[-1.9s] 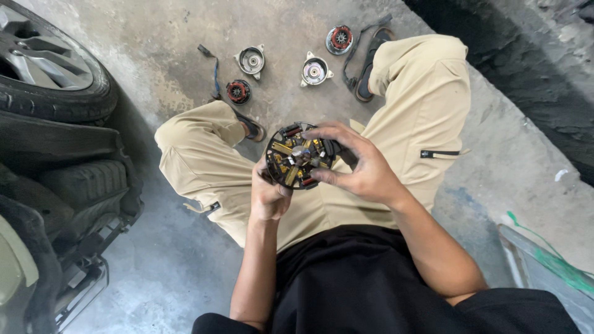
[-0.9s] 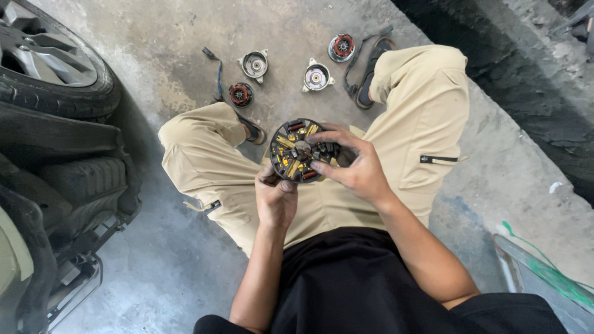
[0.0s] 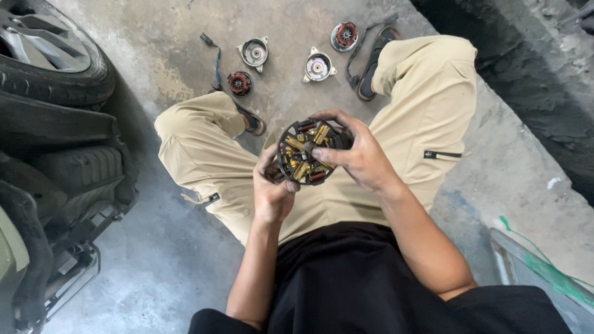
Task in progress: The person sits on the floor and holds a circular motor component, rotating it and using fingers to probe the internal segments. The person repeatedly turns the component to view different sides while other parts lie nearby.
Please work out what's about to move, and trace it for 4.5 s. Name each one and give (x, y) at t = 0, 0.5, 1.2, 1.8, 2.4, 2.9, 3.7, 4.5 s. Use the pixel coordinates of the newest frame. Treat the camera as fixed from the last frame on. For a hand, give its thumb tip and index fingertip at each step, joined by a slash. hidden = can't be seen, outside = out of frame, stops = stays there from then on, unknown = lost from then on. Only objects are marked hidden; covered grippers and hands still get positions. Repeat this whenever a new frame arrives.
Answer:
round black motor brush holder: (309, 152) (318, 149) (321, 133) (336, 96) (325, 123) (320, 140) (323, 144) (324, 151)
left hand: (296, 185)/(286, 140) (302, 182)/(292, 143) (303, 148)/(300, 124) (261, 77)/(267, 22) (321, 136)/(312, 115) (316, 150)/(304, 126) (322, 157)/(308, 136) (323, 164)/(304, 136)
right hand: (314, 155)/(311, 120) (322, 154)/(323, 121) (338, 123)/(329, 101) (364, 76)/(350, 40) (358, 126)/(344, 97) (351, 139)/(340, 114) (356, 144)/(348, 116) (352, 152)/(351, 123)

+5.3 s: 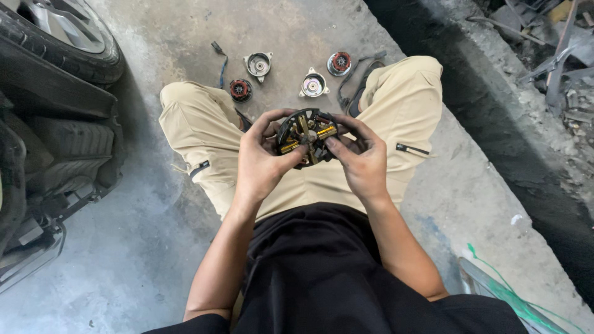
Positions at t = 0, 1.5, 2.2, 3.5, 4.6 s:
left hand: (304, 149)/(294, 112) (315, 147)/(307, 124) (316, 149)/(309, 126) (306, 154)/(302, 134) (306, 152)/(303, 130)
right hand: (330, 140)/(333, 116) (332, 150)/(338, 127) (331, 153)/(332, 132) (316, 148)/(320, 126) (319, 153)/(315, 130)

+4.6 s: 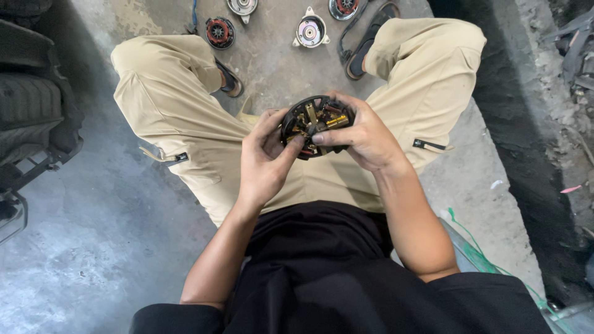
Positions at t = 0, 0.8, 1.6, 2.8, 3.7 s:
left hand: (302, 139)/(300, 110) (310, 157)/(307, 118) (311, 155)/(304, 110) (307, 155)/(304, 113) (305, 144)/(295, 108)
right hand: (317, 141)/(314, 109) (324, 149)/(324, 114) (321, 144)/(326, 115) (324, 150)/(329, 117) (322, 140)/(327, 105)

